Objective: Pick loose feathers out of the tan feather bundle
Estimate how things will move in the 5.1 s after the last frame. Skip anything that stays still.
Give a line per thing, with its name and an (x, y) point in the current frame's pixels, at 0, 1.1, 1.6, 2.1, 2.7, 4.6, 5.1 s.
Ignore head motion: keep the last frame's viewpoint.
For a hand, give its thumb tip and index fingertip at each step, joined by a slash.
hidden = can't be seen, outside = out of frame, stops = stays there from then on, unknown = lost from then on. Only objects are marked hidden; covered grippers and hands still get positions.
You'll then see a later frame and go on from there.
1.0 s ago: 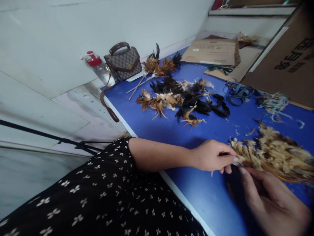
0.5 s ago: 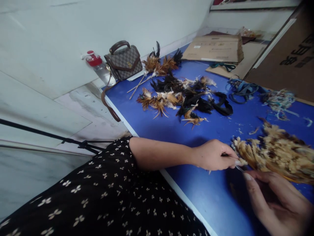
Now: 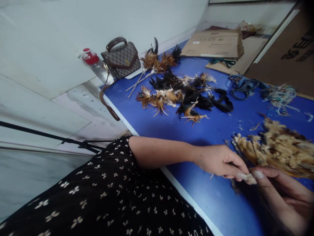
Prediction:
small bunch of tan feathers: (248, 178) (240, 155) (241, 153) (240, 161) (246, 186) (239, 157) (235, 160)
left hand: (249, 183)/(245, 182) (248, 159)/(238, 161) (248, 155)/(240, 157) (245, 166)/(235, 166) (251, 196)/(240, 184) (248, 159)/(242, 162) (243, 161)/(239, 169)
right hand: (252, 175)/(253, 172) (249, 174)/(252, 166) unknown

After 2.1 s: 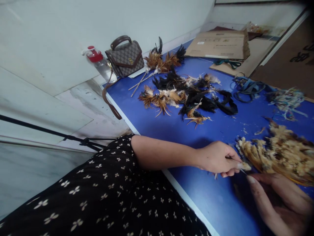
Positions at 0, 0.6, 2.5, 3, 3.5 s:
small bunch of tan feathers: (244, 167) (250, 193) (244, 163) (239, 165) (240, 161)
left hand: (250, 171)/(238, 171) (256, 204)/(244, 190) (253, 164)/(247, 168) (247, 166)/(243, 174) (252, 163)/(242, 168)
right hand: (247, 186)/(249, 180) (251, 185)/(254, 181) (244, 180)/(245, 171) (247, 180)/(246, 171) (242, 181)/(243, 174)

